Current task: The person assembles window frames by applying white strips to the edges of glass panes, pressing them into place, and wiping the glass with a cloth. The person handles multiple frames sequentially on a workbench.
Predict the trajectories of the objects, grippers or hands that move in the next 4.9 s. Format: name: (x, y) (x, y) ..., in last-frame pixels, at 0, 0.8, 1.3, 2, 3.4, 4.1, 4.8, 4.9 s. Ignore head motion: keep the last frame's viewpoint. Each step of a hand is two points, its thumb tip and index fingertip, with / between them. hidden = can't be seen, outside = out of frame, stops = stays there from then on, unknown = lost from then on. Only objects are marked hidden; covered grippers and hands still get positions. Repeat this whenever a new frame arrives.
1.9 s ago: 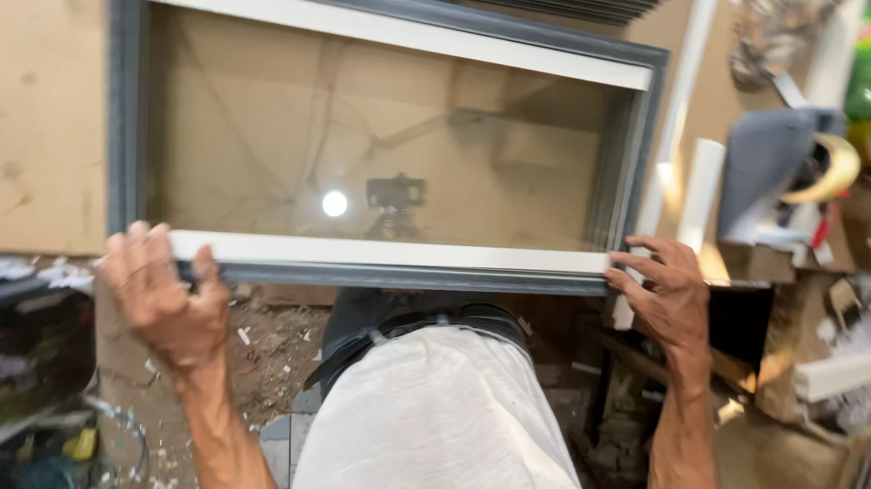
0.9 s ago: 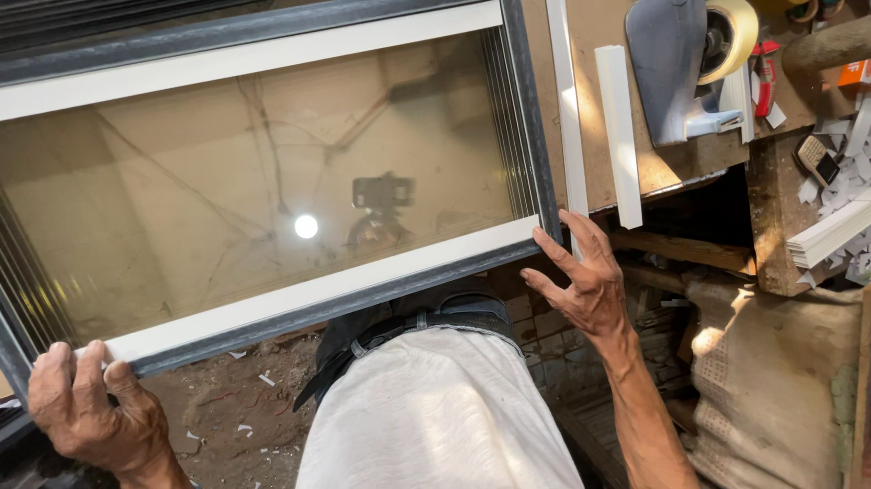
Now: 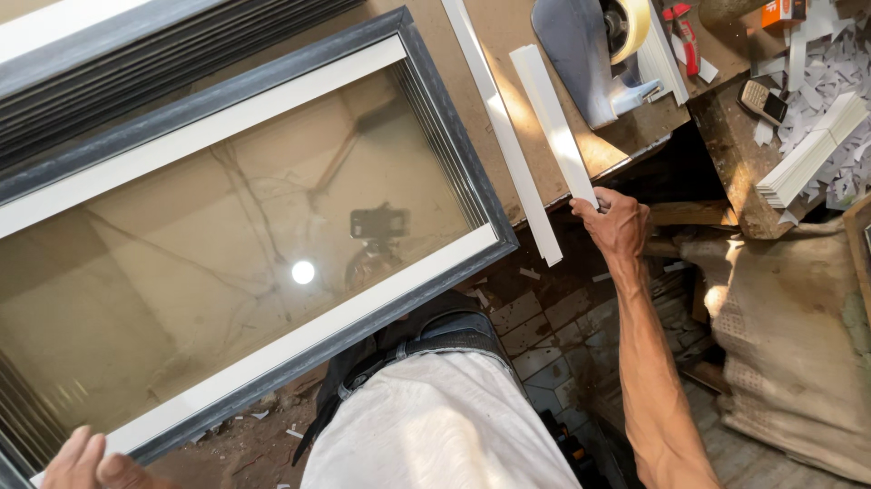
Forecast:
short white strip: (555, 129) (531, 117) (450, 127) (446, 142) (433, 133) stops
short white strip: hidden outside outside outside outside outside (480, 19) (362, 105)
left hand: (113, 442)/(108, 434) (475, 235)/(469, 213) (478, 188)/(467, 187) (457, 180)/(427, 129) (440, 237)/(428, 201) (348, 254)/(333, 238) (444, 165)/(424, 132) (397, 162)/(385, 137)
right hand: (575, 195)/(582, 194) (568, 215)/(558, 217) (489, 245)/(496, 216) (526, 231)/(533, 207) outside outside (541, 110)/(540, 95) (443, 166)/(442, 149)

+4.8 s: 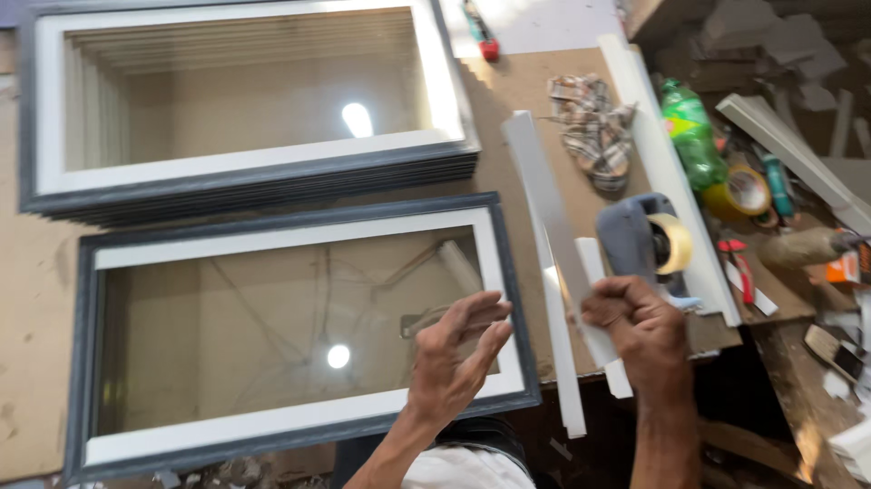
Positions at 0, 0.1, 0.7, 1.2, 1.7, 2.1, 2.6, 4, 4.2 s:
short white strip: (558, 231) (457, 271) (172, 354) (100, 356) (97, 339) (88, 332) stops
left hand: (504, 327)/(495, 297) (469, 314)/(466, 291) (199, 350)/(211, 332) (29, 403)/(16, 384) (24, 453)/(25, 442) (35, 442)/(33, 429) (288, 348)/(290, 344) (531, 377)/(537, 361) (545, 379)/(547, 363)
right hand: (594, 300)/(596, 288) (503, 320)/(505, 305) (267, 375)/(263, 363) (134, 304)/(142, 289) (121, 296)/(139, 267) (233, 301)/(246, 274) (761, 326)/(773, 311) (704, 338)/(715, 343) (710, 351)/(703, 348)

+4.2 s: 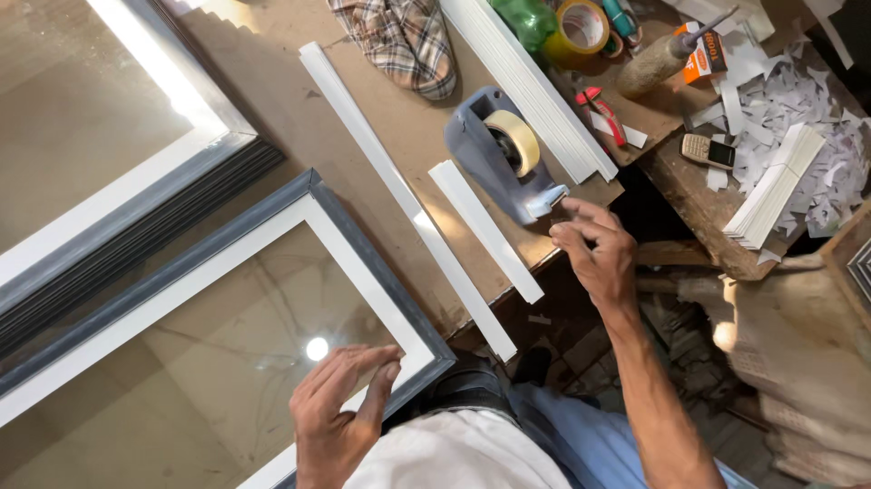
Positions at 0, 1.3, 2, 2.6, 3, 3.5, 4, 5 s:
piece of clear tape: (561, 213) (312, 232) (300, 185) (286, 186) (280, 192) hidden hidden hidden
left hand: (396, 366)/(389, 352) (301, 255)/(253, 230) (316, 239)/(285, 211) (318, 238)/(286, 213) (324, 243)/(270, 204) (328, 242)/(283, 198) (328, 243)/(279, 189) (336, 281)/(298, 242)
right hand: (557, 235)/(553, 233) (327, 223)/(328, 218) (317, 172)/(296, 175) (297, 156)/(281, 173) (293, 164)/(270, 180) (416, 138)/(406, 108) (536, 182)/(537, 157) (543, 187)/(544, 187)

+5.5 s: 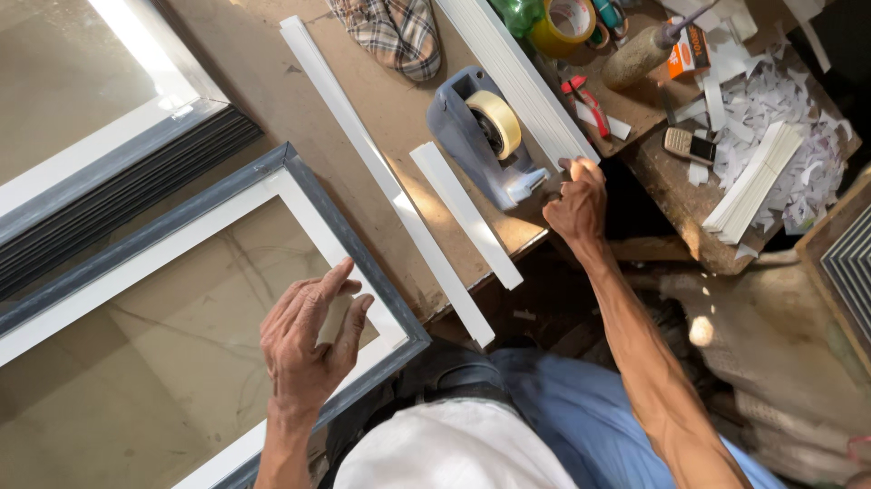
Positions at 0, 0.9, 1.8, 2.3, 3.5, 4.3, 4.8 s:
piece of clear tape: (553, 190) (564, 404) (447, 372) (420, 366) (410, 362) hidden hidden
left hand: (369, 293)/(348, 258) (554, 432)/(577, 423) (429, 379)/(430, 367) (392, 380)/(398, 337) (367, 375)/(402, 361) (410, 336)/(409, 323) (409, 352)/(385, 330)
right hand: (551, 200)/(560, 196) (604, 452)/(554, 388) (471, 419)/(474, 370) (440, 383)/(435, 380) (422, 390)/(415, 367) (538, 376)/(535, 352) (557, 173)/(552, 159)

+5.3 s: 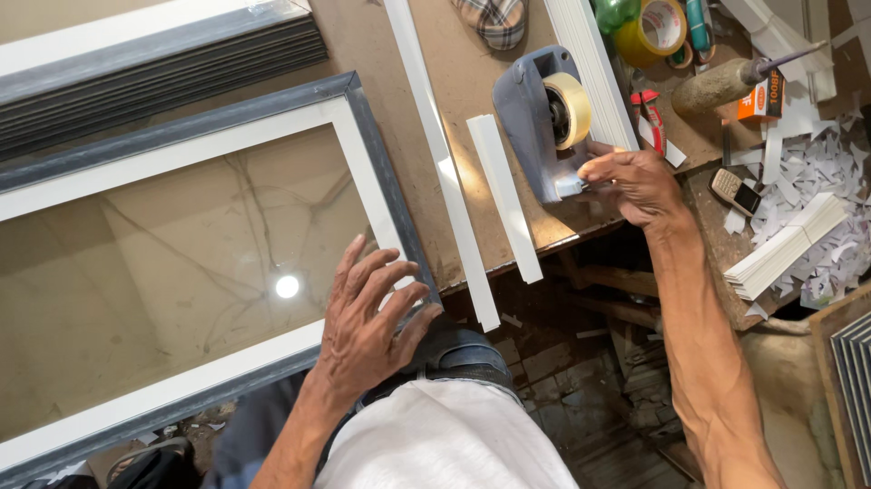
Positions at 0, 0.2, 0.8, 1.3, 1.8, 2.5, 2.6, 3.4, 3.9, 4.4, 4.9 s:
piece of clear tape: hidden hidden (599, 185) (277, 279) outside outside outside outside outside outside hidden
left hand: (438, 314)/(424, 295) (422, 309)/(409, 301) (429, 342)/(418, 327) (284, 304)/(270, 278) outside outside outside outside outside outside outside
right hand: (596, 173)/(592, 173) (592, 191)/(592, 189) (593, 195)/(589, 204) (391, 245)/(356, 245) outside outside outside outside outside outside outside

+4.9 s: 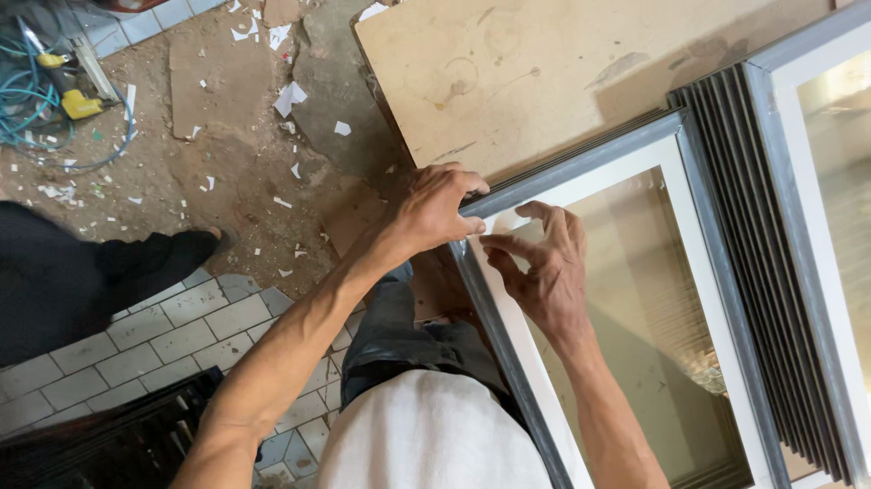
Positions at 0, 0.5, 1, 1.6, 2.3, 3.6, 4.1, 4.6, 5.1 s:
left hand: (479, 227)/(483, 196) (489, 239)/(488, 202) (494, 236)/(490, 207) (503, 222)/(511, 189) (500, 253)/(513, 206) (618, 261)/(657, 236) (613, 280)/(658, 263) (622, 303)/(664, 280) outside
right hand: (494, 258)/(487, 240) (484, 270)/(509, 238) (474, 280)/(514, 244) outside outside outside outside outside outside

